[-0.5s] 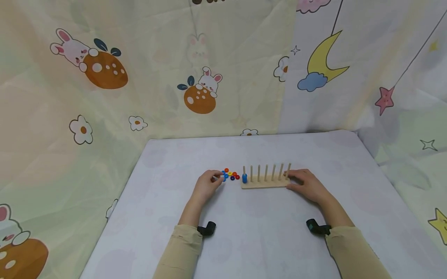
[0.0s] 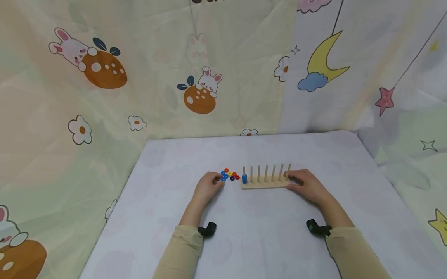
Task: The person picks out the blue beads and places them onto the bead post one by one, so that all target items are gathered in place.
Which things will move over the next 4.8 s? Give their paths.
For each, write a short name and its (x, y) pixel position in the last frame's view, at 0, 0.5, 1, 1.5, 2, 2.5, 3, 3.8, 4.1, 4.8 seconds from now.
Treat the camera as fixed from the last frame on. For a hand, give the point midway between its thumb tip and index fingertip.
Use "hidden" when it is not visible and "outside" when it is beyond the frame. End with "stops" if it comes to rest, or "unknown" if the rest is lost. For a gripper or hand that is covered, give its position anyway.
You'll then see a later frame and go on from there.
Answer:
blue bead: (223, 179) (223, 178) (222, 176) (222, 172) (226, 169) (239, 164) (242, 165) (244, 167) (244, 169) (244, 174)
left hand: (224, 180) (224, 180) (224, 179) (225, 174) (230, 171) (243, 166) (247, 167) (248, 170) (248, 170) (235, 167)

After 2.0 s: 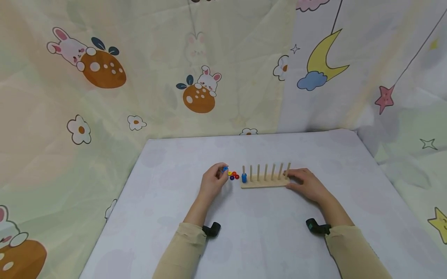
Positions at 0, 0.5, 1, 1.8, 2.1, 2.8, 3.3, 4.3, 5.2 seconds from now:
blue bead: (226, 168) (238, 163) (242, 164) (243, 166) (244, 169) (244, 173) stops
left hand: (229, 170) (242, 165) (247, 166) (248, 169) (247, 169) (235, 166) (224, 167) (224, 172) (225, 172)

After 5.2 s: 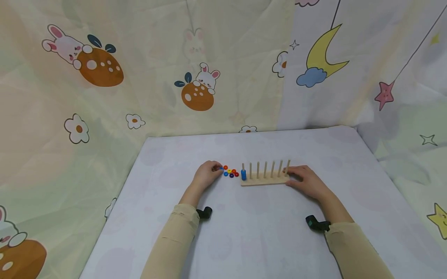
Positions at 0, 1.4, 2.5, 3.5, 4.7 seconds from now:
blue bead: (221, 168) (226, 158) (241, 161) (243, 164) (243, 169)
left hand: (224, 170) (229, 159) (244, 163) (247, 165) (226, 166)

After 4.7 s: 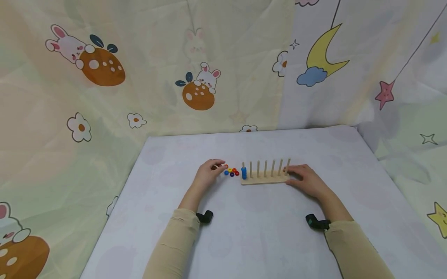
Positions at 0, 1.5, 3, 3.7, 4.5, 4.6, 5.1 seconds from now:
blue bead: (226, 173) (226, 172) (225, 170) (230, 165) (241, 161) stops
left hand: (227, 165) (228, 173) (227, 172) (233, 167) (244, 163) stops

